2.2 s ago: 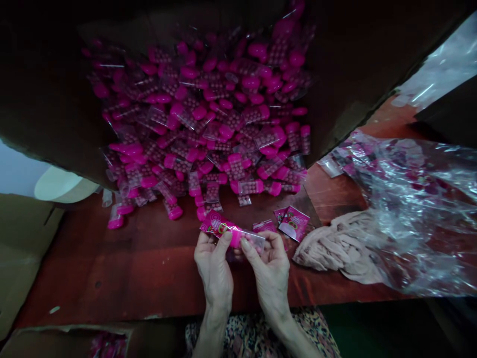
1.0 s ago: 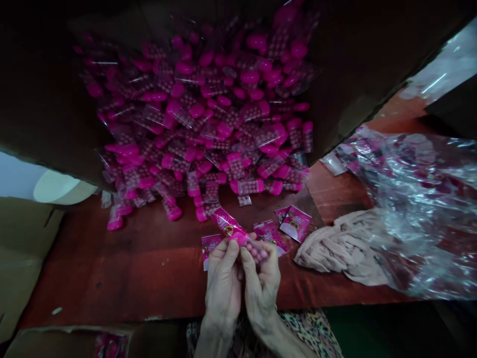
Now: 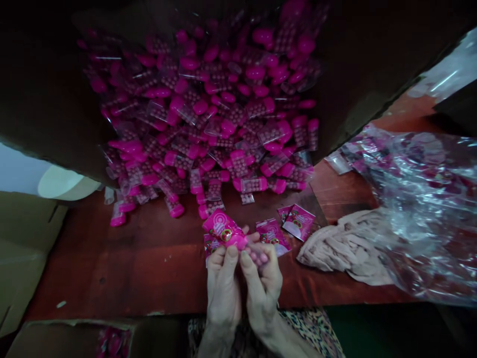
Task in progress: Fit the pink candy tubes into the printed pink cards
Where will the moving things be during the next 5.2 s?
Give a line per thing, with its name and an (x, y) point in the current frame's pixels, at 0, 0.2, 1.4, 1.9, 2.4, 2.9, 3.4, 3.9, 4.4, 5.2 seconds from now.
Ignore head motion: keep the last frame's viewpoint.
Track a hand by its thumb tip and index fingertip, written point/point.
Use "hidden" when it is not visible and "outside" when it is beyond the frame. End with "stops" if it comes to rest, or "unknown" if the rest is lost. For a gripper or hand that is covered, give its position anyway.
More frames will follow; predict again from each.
printed pink sleeve: (221, 228) (218, 227) (209, 226) (206, 233) (203, 242) (208, 237) (199, 243) (195, 243) (197, 236) (193, 235)
clear tube of pink candies: (256, 255) (252, 249) (234, 258) (236, 263) (239, 271) (239, 268) (226, 269) (222, 266) (225, 259) (221, 262)
pink tube cap: (237, 240) (233, 236) (221, 240) (220, 246) (221, 255) (223, 251) (211, 253) (208, 253) (211, 247) (206, 248)
left hand: (240, 243)/(245, 237) (231, 238)/(237, 234) (224, 237)/(233, 233) (227, 240)/(234, 243) (227, 261)/(239, 253) (224, 247)/(240, 243) (191, 242)/(220, 236) (191, 244)/(218, 240) (193, 241)/(220, 234) (204, 239)/(225, 237)
right hand: (244, 253)/(247, 257) (240, 249)/(242, 255) (225, 263)/(221, 263) (230, 271)/(224, 259) (233, 277)/(222, 265) (235, 280)/(232, 258) (226, 272)/(223, 261) (221, 274)/(216, 267) (224, 263)/(212, 258) (223, 267)/(216, 254)

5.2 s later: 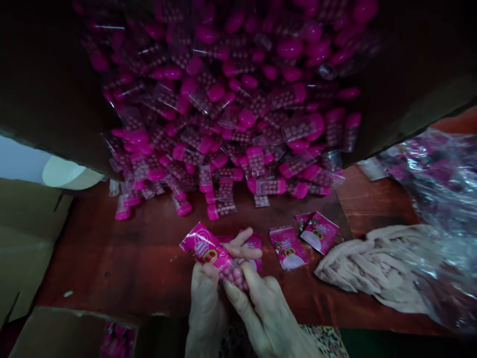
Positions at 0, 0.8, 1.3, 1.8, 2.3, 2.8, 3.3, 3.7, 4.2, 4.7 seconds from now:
printed pink sleeve: (205, 249) (204, 253) (216, 238) (212, 236) (203, 239) (207, 246) (209, 256) (205, 264) (212, 261) (210, 270)
clear tube of pink candies: (235, 276) (236, 284) (243, 271) (241, 270) (236, 263) (230, 265) (231, 268) (227, 271) (235, 268) (235, 273)
pink tube cap: (219, 262) (220, 266) (230, 252) (226, 250) (218, 247) (213, 251) (214, 258) (209, 265) (216, 263) (214, 271)
left hand: (219, 256)/(242, 252) (210, 276)/(238, 282) (226, 248)/(243, 248) (222, 254)/(240, 240) (215, 252)/(231, 239) (180, 236)/(184, 235) (194, 230)/(195, 239) (183, 241)/(189, 249) (206, 253)/(208, 254) (198, 255)/(206, 262)
right hand: (238, 286)/(228, 264) (234, 296)/(220, 266) (249, 295)/(231, 274) (236, 281)/(229, 263) (237, 271)/(237, 242) (238, 277)/(229, 245) (244, 275)/(231, 249) (244, 278)/(226, 255) (247, 274)/(233, 251) (242, 275)/(228, 258)

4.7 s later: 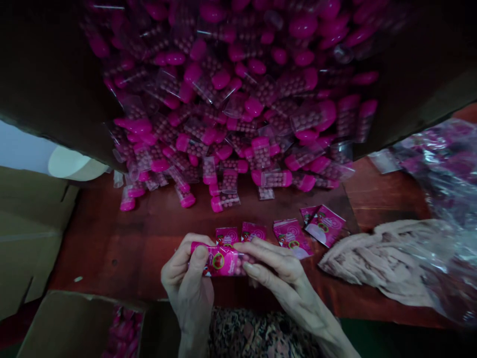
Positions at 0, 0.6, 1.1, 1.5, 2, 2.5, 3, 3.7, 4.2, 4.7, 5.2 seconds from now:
printed pink sleeve: (214, 260) (206, 235) (200, 238) (199, 235) (203, 230) (204, 241) (209, 245) (213, 245) (212, 246) (216, 242) (201, 224)
clear tube of pink candies: (239, 264) (242, 250) (235, 256) (232, 254) (232, 255) (232, 260) (233, 261) (241, 260) (236, 260) (242, 257) (243, 246)
pink tube cap: (218, 261) (220, 241) (214, 246) (213, 243) (216, 239) (211, 246) (214, 249) (220, 251) (219, 250) (223, 248) (210, 228)
left hand: (202, 245)/(210, 252) (225, 240)/(230, 234) (220, 241)/(228, 239) (222, 246)/(230, 242) (218, 240)/(239, 240) (200, 231)/(194, 231) (204, 232)/(208, 236) (207, 230)/(212, 237) (204, 233)/(211, 237) (209, 227)/(214, 233) (196, 212)/(196, 221)
right hand: (245, 265)/(232, 248) (237, 254)/(239, 249) (230, 264)/(230, 257) (228, 260)/(227, 255) (223, 257)/(218, 262) (218, 261)/(218, 259) (225, 265)/(218, 243) (231, 266)/(223, 249) (231, 268)/(223, 239) (235, 266)/(231, 235) (237, 245)/(228, 230)

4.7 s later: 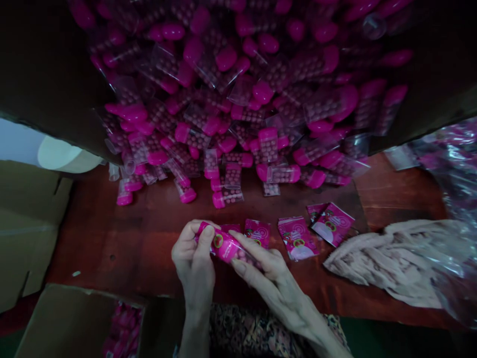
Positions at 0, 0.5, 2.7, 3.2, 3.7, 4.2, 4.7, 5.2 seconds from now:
printed pink sleeve: (218, 242) (202, 222) stops
clear tube of pink candies: (245, 258) (246, 246) (357, 247) (442, 279) (433, 269) (385, 287) (341, 294) (258, 268)
pink tube cap: (225, 248) (211, 226) stops
left hand: (211, 226)/(217, 233) (197, 209)/(196, 218) (216, 199)/(213, 189) (448, 191)/(449, 180) outside (444, 304)/(441, 320) (378, 308)/(375, 308) (210, 225)/(200, 232)
right hand: (238, 267)/(233, 234) (241, 245)/(231, 228) (350, 242)/(346, 229) (430, 266)/(415, 254) (411, 256)/(413, 236) (358, 279)/(366, 261) (322, 287)/(320, 272) (252, 275)/(248, 264)

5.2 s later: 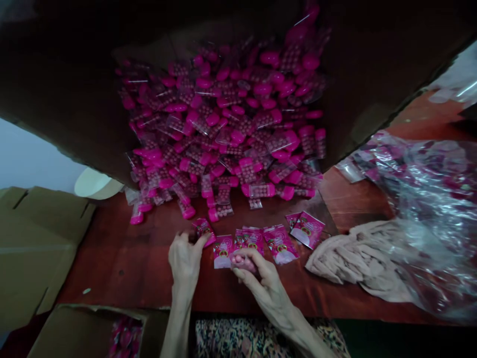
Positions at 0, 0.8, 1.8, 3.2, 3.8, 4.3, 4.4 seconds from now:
printed pink sleeve: (203, 232) (219, 237) (224, 233) (212, 228) (207, 223) (222, 236) (223, 237)
clear tube of pink candies: (242, 263) (253, 249) (257, 241) (244, 236) (241, 233) (237, 230) (234, 229)
pink tube cap: (208, 238) (228, 242) (232, 238) (221, 230) (217, 229) (224, 237) hidden
left hand: (206, 234)/(198, 240) (220, 237)/(216, 241) (220, 228)/(217, 234) (215, 222)/(209, 226) (210, 218)/(202, 220) (232, 235)/(233, 223) (237, 236)/(232, 222)
right hand: (238, 268)/(234, 260) (239, 245)/(244, 244) (240, 236)/(249, 237) (228, 232)/(236, 232) (224, 231)/(233, 233) (227, 233)/(232, 231) (227, 233)/(230, 229)

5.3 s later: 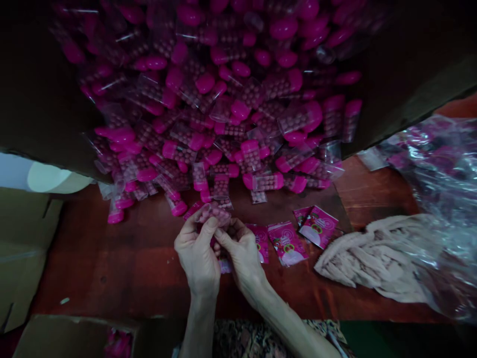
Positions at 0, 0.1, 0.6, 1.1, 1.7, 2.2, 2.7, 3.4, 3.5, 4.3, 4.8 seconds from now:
printed pink sleeve: (215, 243) (216, 243) (236, 220) (246, 219) (245, 220) (221, 242) (190, 246) (208, 259) (212, 259) (186, 252) (191, 240)
clear tube of pink candies: (215, 216) (218, 216) (184, 210) (183, 191) (182, 188) hidden hidden hidden hidden hidden hidden
pink tube cap: hidden hidden (248, 228) (257, 227) (256, 227) (231, 243) (254, 244) hidden hidden (246, 236) (255, 235)
left hand: (213, 215)/(207, 212) (217, 216)/(209, 212) (192, 210)/(182, 207) (197, 196)/(182, 183) (193, 193)/(188, 189) (209, 228)/(213, 231) (169, 236)/(170, 241) (189, 247)/(191, 246) (195, 249)/(196, 249) (173, 240)/(175, 234) (197, 195)/(192, 193)
right hand: (214, 227)/(221, 227) (216, 228)/(223, 229) (247, 227)/(253, 234) (258, 226)/(265, 233) (257, 225)/(263, 232) (237, 236)/(233, 250) (268, 241)/(266, 252) (219, 255)/(218, 244) (222, 251)/(219, 244) (249, 238)/(240, 230) (262, 228)/(255, 222)

